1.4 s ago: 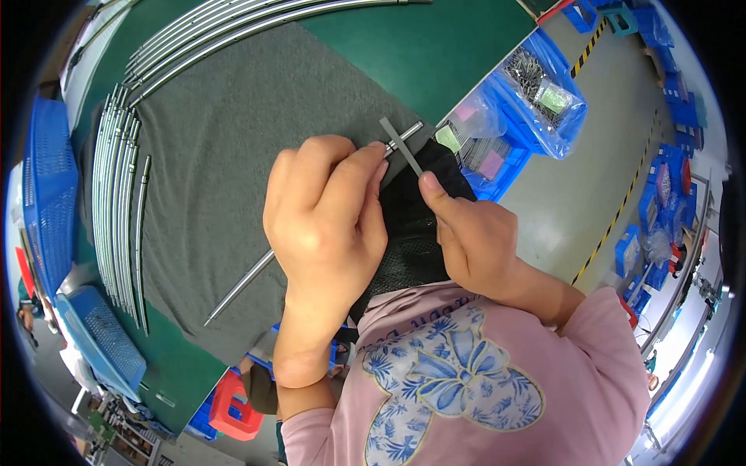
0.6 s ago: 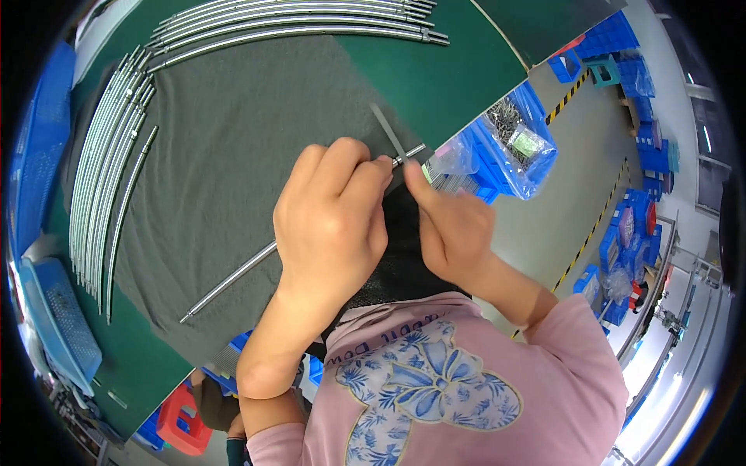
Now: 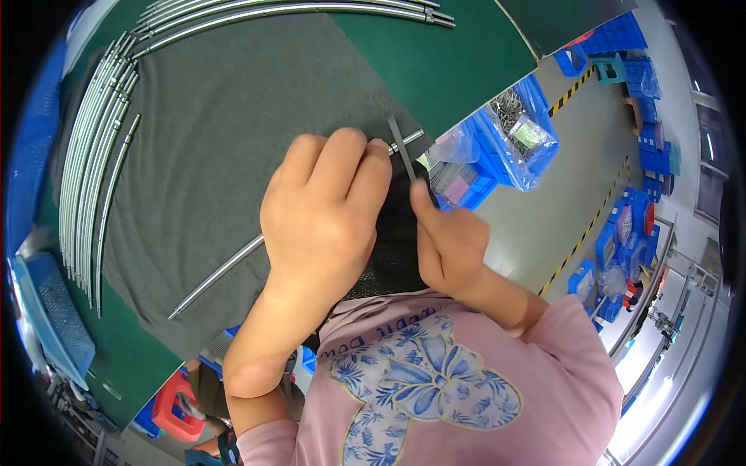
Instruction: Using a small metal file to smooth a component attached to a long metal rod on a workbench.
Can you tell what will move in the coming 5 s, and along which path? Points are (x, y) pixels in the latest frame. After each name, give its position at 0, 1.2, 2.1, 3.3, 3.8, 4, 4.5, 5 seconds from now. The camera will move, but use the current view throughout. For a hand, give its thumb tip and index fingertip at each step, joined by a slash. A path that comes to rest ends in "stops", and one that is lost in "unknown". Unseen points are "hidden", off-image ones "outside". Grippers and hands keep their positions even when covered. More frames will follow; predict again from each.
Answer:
small flat metal file: (404, 155) (408, 172) (399, 157) (372, 116) (388, 148) (388, 172) (421, 120) (410, 101)
long metal rod with fitted collar: (259, 241) (253, 246) (253, 245) (250, 251) (252, 250) (252, 259) (250, 244) (286, 215)
left hand: (366, 184)/(375, 154) (356, 184)/(371, 154) (355, 188)/(372, 152) (347, 188)/(368, 150) (348, 187)/(368, 150) (349, 194)/(367, 158) (360, 164)/(369, 141) (392, 145)/(396, 137)
right hand: (421, 221)/(408, 180) (432, 225)/(415, 176) (422, 221)/(402, 179) (415, 206)/(393, 153) (404, 202)/(392, 164) (410, 224)/(398, 185) (412, 164)/(417, 153) (402, 117)/(421, 130)

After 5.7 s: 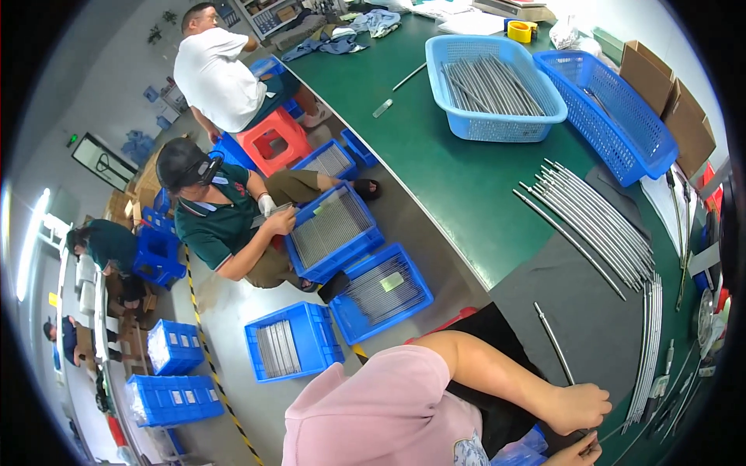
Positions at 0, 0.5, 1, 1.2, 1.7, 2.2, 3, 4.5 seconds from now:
small flat metal file: (588, 436) (589, 445) (574, 427) (574, 421) (572, 422) (573, 424) (554, 461) (602, 460)
long metal rod with fitted collar: (565, 368) (569, 359) (572, 367) (573, 367) (574, 368) (572, 370) (573, 371) (588, 371)
left hand: (573, 433)/(582, 423) (579, 405)/(583, 406) (579, 406)/(584, 410) (578, 406)/(584, 410) (577, 406)/(583, 410) (581, 407)/(584, 409) (573, 408)/(579, 410) (622, 420)/(629, 411)
right hand: (597, 430)/(593, 438) (570, 442)/(569, 445) (553, 442)/(576, 430) (549, 438)/(572, 426) (535, 450)/(572, 429) (537, 454)/(573, 431) (527, 462)/(556, 453) (581, 457)/(578, 448)

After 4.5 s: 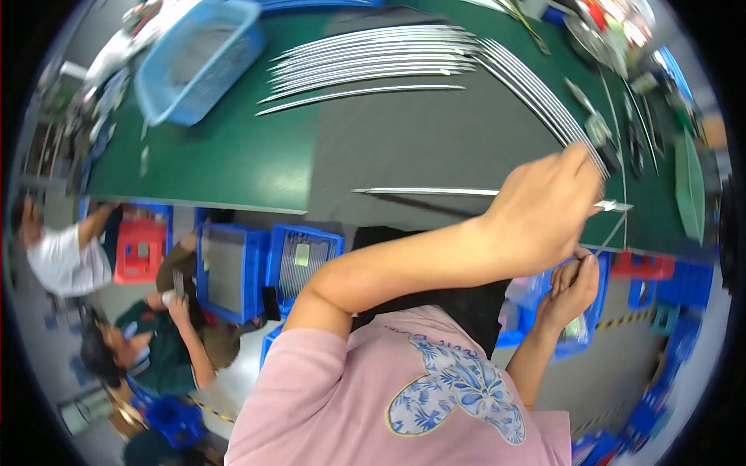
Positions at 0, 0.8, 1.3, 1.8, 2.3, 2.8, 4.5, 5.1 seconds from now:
small flat metal file: (608, 236) (589, 228) (564, 224) (524, 238) (531, 237) (539, 228) (532, 260) (536, 245)
long metal rod with fitted collar: (484, 192) (478, 214) (461, 200) (466, 198) (464, 200) (460, 203) stops
left hand: (582, 202)/(581, 187) (283, 158)/(267, 126) (517, 236)/(530, 231) stops
right hand: (583, 252)/(570, 246) (562, 244)/(545, 251) (553, 254)/(535, 262) (521, 269)/(504, 278) (523, 264)/(504, 281) (525, 258)/(508, 278) (528, 275)/(508, 308) (532, 266)/(517, 300)

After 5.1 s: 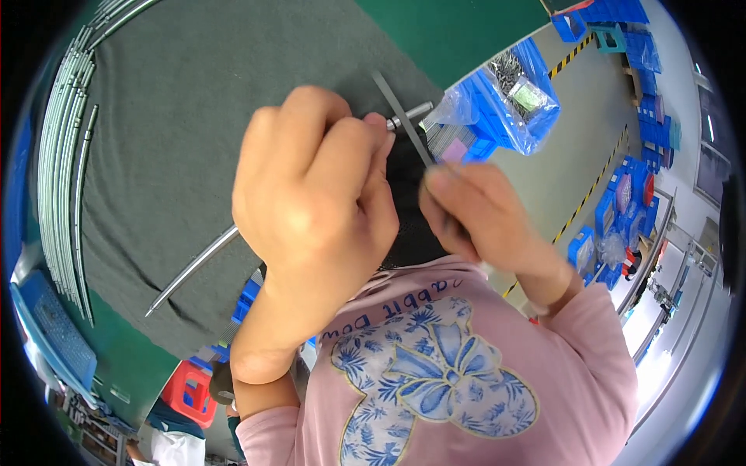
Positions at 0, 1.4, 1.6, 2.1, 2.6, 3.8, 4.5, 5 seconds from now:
small flat metal file: (407, 123) (398, 103) (406, 140) (414, 147) (408, 115) (389, 131) (506, 87) (491, 67)
right hand: (424, 165)/(438, 223) (400, 155)/(398, 195) (400, 171)/(397, 205) (420, 181)/(425, 229) (419, 168)/(426, 221) (393, 168)/(391, 202) (429, 117)/(422, 120) (430, 91)/(445, 105)

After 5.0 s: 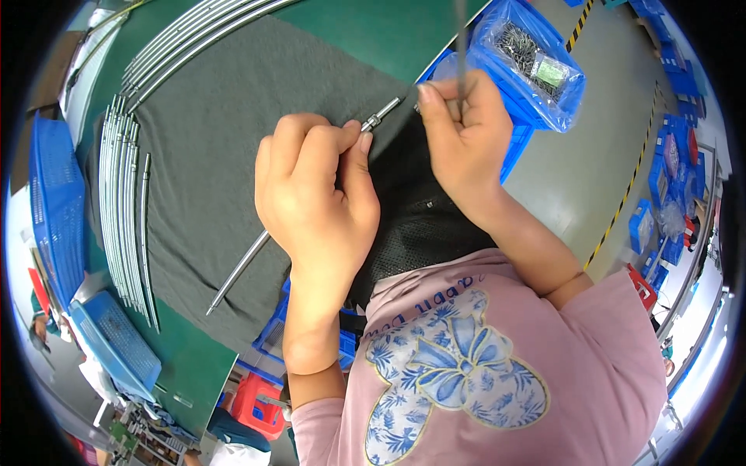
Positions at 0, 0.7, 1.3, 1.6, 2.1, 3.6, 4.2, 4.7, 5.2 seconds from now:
small flat metal file: (462, 52) (426, 55) (372, 124) (358, 106) (385, 122) (387, 133) (358, 104) (385, 129) (392, 142)
right hand: (415, 91)/(433, 100) (390, 110)/(392, 108) (407, 171)/(401, 167) (407, 148)/(390, 153) (416, 162)/(411, 194) (393, 163)/(395, 181) (395, 157)/(401, 185) (405, 166)/(411, 198) (401, 167)/(408, 196)

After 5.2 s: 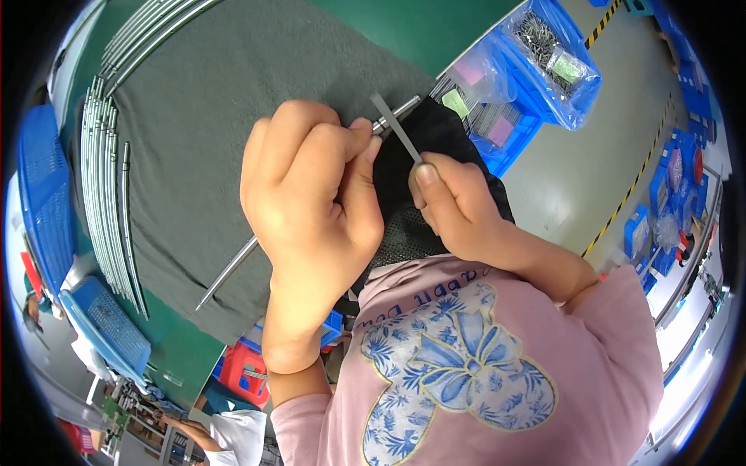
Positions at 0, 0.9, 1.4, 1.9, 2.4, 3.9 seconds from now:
small flat metal file: (400, 132) (432, 140) (505, 67) (465, 54) (407, 96) (360, 94)
right hand: (407, 163)/(412, 192) (431, 166)/(427, 180) (427, 112)/(426, 114) (415, 96)/(445, 99) (452, 148)/(446, 166) (399, 140)/(407, 160)

